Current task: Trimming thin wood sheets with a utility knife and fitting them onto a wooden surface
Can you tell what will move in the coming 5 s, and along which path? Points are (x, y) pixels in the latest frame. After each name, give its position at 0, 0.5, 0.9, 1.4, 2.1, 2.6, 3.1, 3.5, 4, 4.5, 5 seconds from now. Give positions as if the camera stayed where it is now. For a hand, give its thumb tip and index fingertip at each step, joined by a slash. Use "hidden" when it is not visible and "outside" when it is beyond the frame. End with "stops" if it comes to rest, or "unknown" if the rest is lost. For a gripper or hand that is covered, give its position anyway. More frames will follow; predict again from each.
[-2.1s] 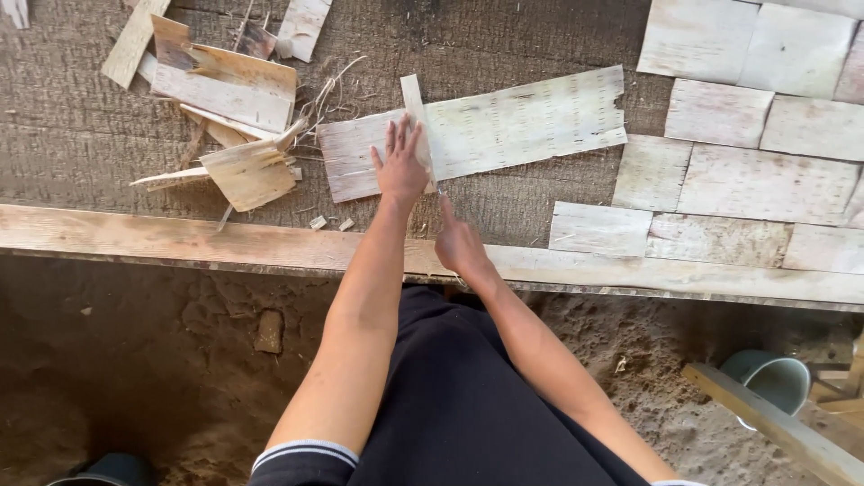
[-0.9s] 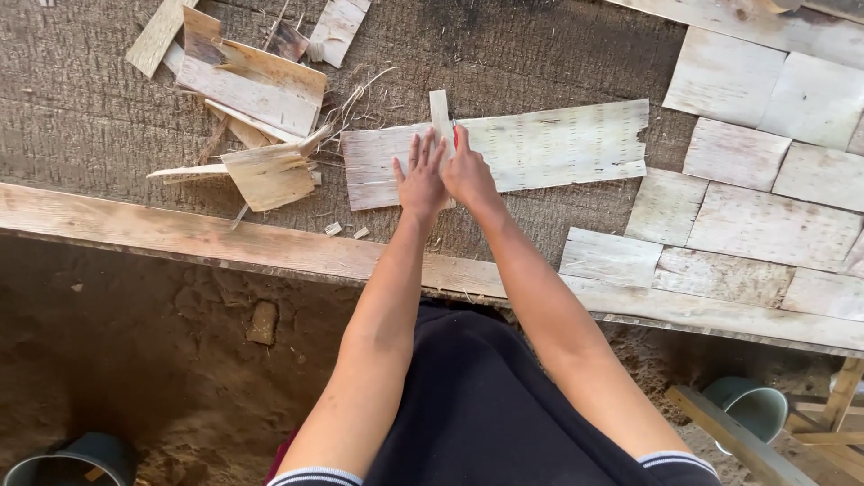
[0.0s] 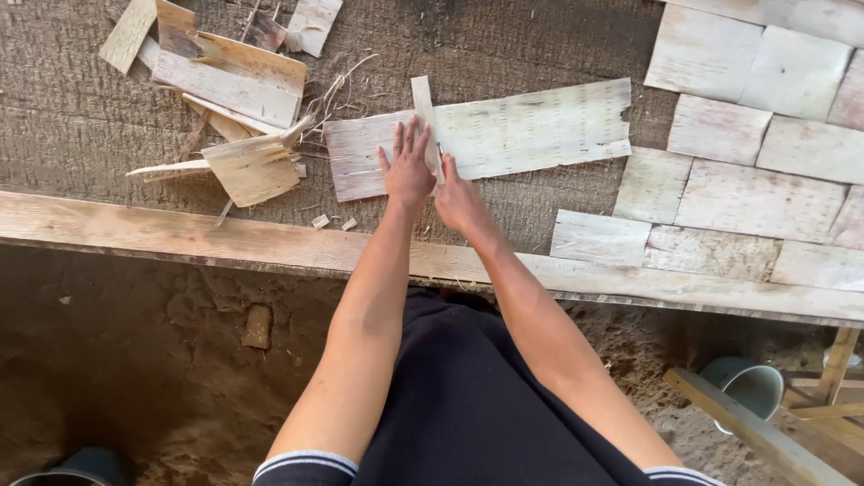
red utility knife: (443, 162) (453, 212) (511, 234) (515, 207) (530, 189) (527, 184) (578, 182) (585, 179) (588, 185) (596, 184) (640, 193)
long wide pale wood sheet: (481, 139) (481, 139) (481, 139) (481, 139) (484, 139) (481, 144) (556, 105) outside (684, 46) (659, 44) (627, 58)
narrow pale wood guide strip: (428, 132) (427, 131) (432, 134) (438, 125) (307, 53) stops
left hand: (427, 174)/(429, 126) (428, 169)/(428, 124) (447, 150)/(419, 115) (432, 165)/(420, 120) (426, 159)/(409, 108) (422, 157)/(409, 114) (463, 139)/(439, 118) (484, 155)/(452, 120) (483, 181)/(449, 140) (476, 178)/(450, 131) (455, 224)/(469, 148)
right hand: (440, 192)/(443, 157) (450, 242)/(454, 208) (505, 247)/(504, 255) (507, 219)/(504, 225) (513, 184)/(512, 184) (506, 179)/(504, 183) (564, 158)/(565, 171) (557, 153)/(556, 174) (572, 154)/(568, 166) (560, 158)/(565, 164) (575, 137)/(613, 124)

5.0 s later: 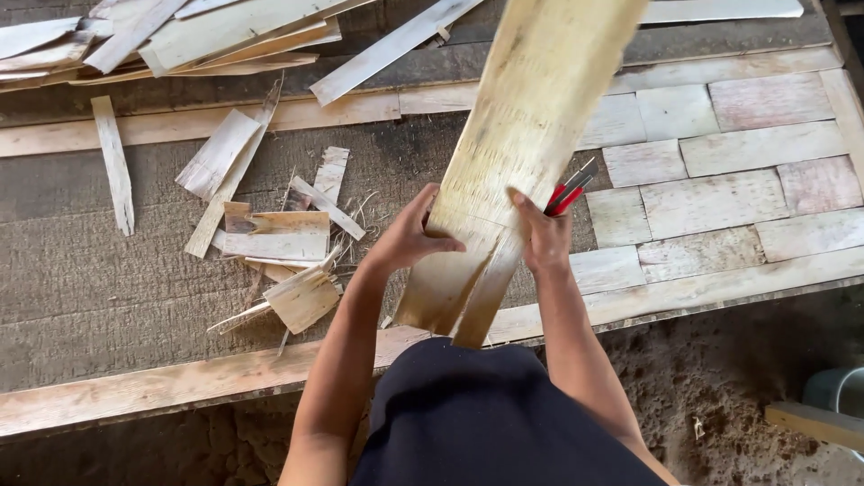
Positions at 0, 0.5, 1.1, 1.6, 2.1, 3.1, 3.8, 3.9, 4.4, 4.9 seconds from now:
red utility knife: (566, 197) (559, 184) (553, 189) (548, 193) (541, 195) (489, 232) (485, 238) (489, 240) (532, 237) (538, 234)
long wide pale wood sheet: (529, 135) (522, 139) (513, 145) (511, 148) (502, 153) (495, 145) (465, 173) (460, 180) (473, 153) (467, 167)
left hand: (460, 265)/(452, 213) (465, 258)/(462, 236) (469, 260)/(467, 241) (467, 264)/(467, 243) (468, 267)/(467, 246) (468, 243)/(446, 212) (466, 253)/(447, 226) (467, 255)/(450, 230) (458, 244)/(422, 174) (458, 243)/(433, 195)
right hand: (510, 179)/(530, 166) (506, 178)/(515, 177) (508, 185)/(515, 189) (500, 193)/(501, 198) (500, 199)/(493, 205) (454, 250)/(468, 187) (452, 258)/(462, 204) (455, 257)/(462, 209) (485, 247)/(502, 192) (485, 256)/(501, 211)

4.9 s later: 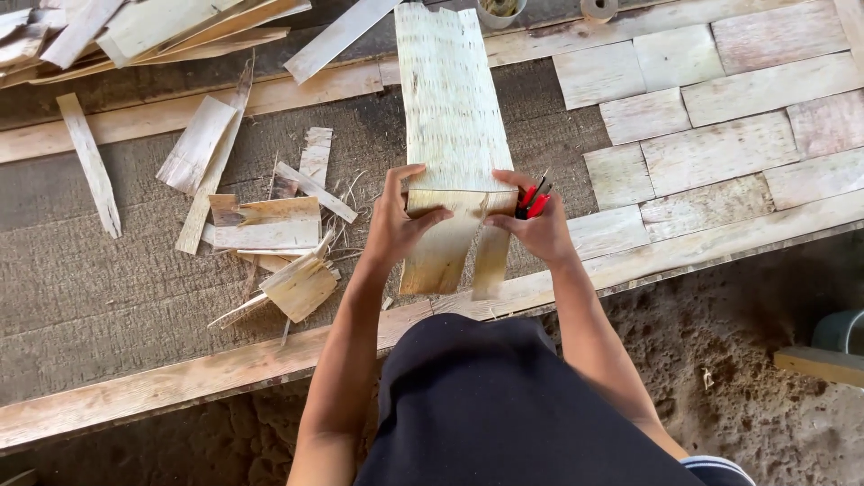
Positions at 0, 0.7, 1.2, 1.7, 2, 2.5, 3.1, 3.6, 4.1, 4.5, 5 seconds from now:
red utility knife: (533, 201) (526, 202) (527, 208) (529, 212) (535, 205) (540, 202) (545, 210) (537, 220) (542, 216) (552, 212) (527, 225)
long wide pale wood sheet: (454, 135) (456, 145) (453, 133) (464, 164) (464, 184) (462, 195) (466, 219) (466, 223) (458, 232) (426, 257) (424, 248)
left hand: (450, 217)/(419, 169) (450, 241)/(431, 171) (445, 253)/(429, 171) (449, 256)/(440, 188) (444, 236)/(437, 193) (438, 229)/(424, 190) (444, 231)/(444, 209) (448, 229)/(445, 221) (456, 232)/(448, 214) (401, 220)/(415, 210) (392, 237)/(399, 229)
right hand: (479, 229)/(493, 179) (476, 229)/(490, 186) (476, 237)/(486, 197) (482, 240)/(491, 205) (480, 232)/(492, 195) (493, 219)/(512, 187) (489, 220)/(509, 210) (487, 230)/(499, 222) (487, 219)/(506, 208) (525, 183)/(538, 184) (503, 216)/(509, 214)

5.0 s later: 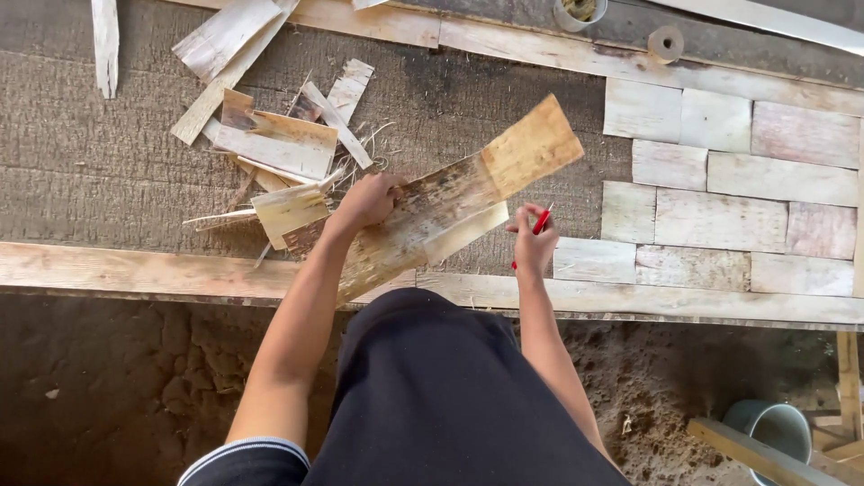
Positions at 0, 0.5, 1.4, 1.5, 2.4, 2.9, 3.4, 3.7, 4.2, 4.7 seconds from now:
red utility knife: (539, 225) (470, 247) (544, 247) (544, 250) (458, 229) (460, 233) (462, 238) stops
long wide pale wood sheet: (429, 216) (428, 212) (409, 217) (407, 215) (400, 211) stops
left hand: (402, 194)/(411, 190) (397, 200)/(402, 198) (385, 215)/(383, 194) (383, 210)/(380, 189) (433, 240)/(438, 198) (433, 240)/(440, 198) (435, 240)/(441, 198) (434, 238)/(440, 198) (432, 235)/(438, 198) (446, 226)/(444, 189)
right hand: (519, 210)/(524, 210) (443, 262)/(456, 226) (534, 223)/(547, 227) (534, 228)/(548, 231) (452, 242)/(457, 251) (454, 246)/(457, 254) stops

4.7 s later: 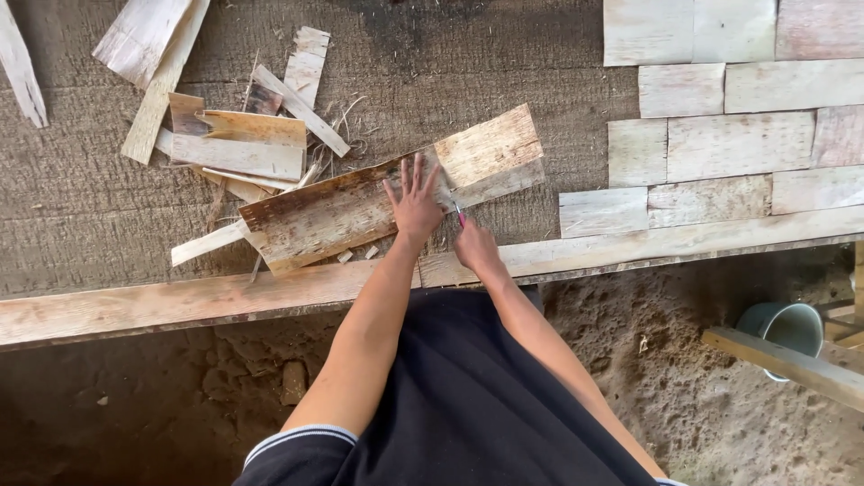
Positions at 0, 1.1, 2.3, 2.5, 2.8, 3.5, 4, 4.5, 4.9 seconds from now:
red utility knife: (462, 220) (462, 229) (489, 206) (490, 205) (504, 207) (470, 171) (445, 160) (445, 161) (450, 181)
short brownish wood offcut strip: hidden (503, 207) (502, 215) (505, 218) (509, 218) (372, 79) stops
left hand: (444, 204)/(436, 163) (432, 205)/(436, 163) (448, 211)/(441, 162) (446, 210)/(439, 162) (447, 211)/(439, 162) (438, 195)/(434, 158) (432, 191)/(431, 157) (432, 193)/(432, 158) (423, 194)/(430, 156)
right hand: (457, 231)/(461, 234) (461, 242)/(465, 242) (480, 221)/(486, 196) (483, 220)/(488, 206) (486, 211)/(498, 209) (461, 174)/(463, 182) (438, 172)/(445, 178) (442, 174)/(446, 178) (446, 197)/(450, 198)

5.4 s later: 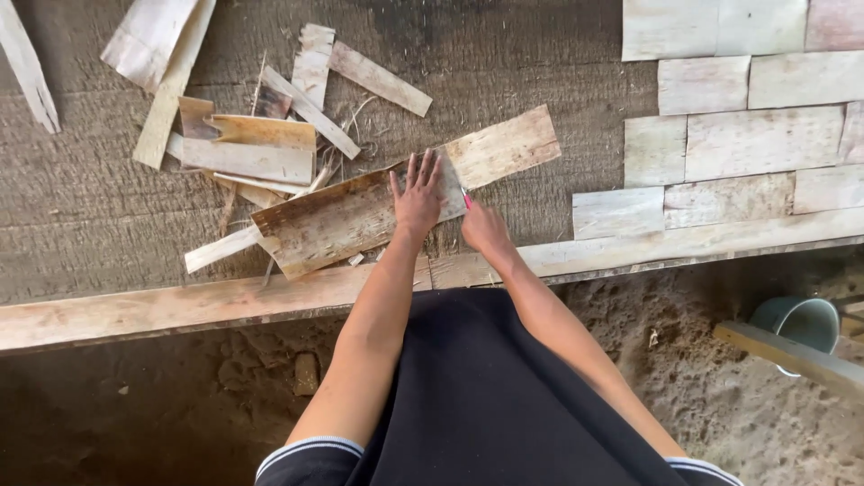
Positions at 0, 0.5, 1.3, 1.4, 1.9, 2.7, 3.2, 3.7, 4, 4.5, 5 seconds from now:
red utility knife: (468, 201) (463, 177) (455, 162) (455, 162) (465, 196) (532, 217) (553, 211) (548, 207) (543, 209) (537, 196) (568, 218)
long wide pale wood sheet: (405, 198) (405, 198) (405, 198) (405, 198) (405, 198) (419, 211) (455, 215) (447, 225) (447, 230) (464, 239) (491, 225)
left hand: (438, 197)/(440, 157) (433, 193)/(440, 156) (437, 193)/(441, 158) (438, 193)/(441, 157) (437, 196)/(439, 159) (452, 178)/(453, 174) (474, 186)/(459, 183) (479, 192)/(464, 164) (484, 198)/(463, 186) (491, 203)/(477, 188) (497, 204)/(489, 189)
right hand: (466, 218)/(470, 221) (459, 195)/(466, 199) (452, 178)/(455, 179) (452, 180)/(456, 179) (460, 215)/(466, 214) (520, 197)/(524, 197) (554, 174)/(556, 183) (550, 171)/(534, 172) (547, 172)/(526, 173) (522, 182)/(502, 182) (574, 175)/(574, 169)

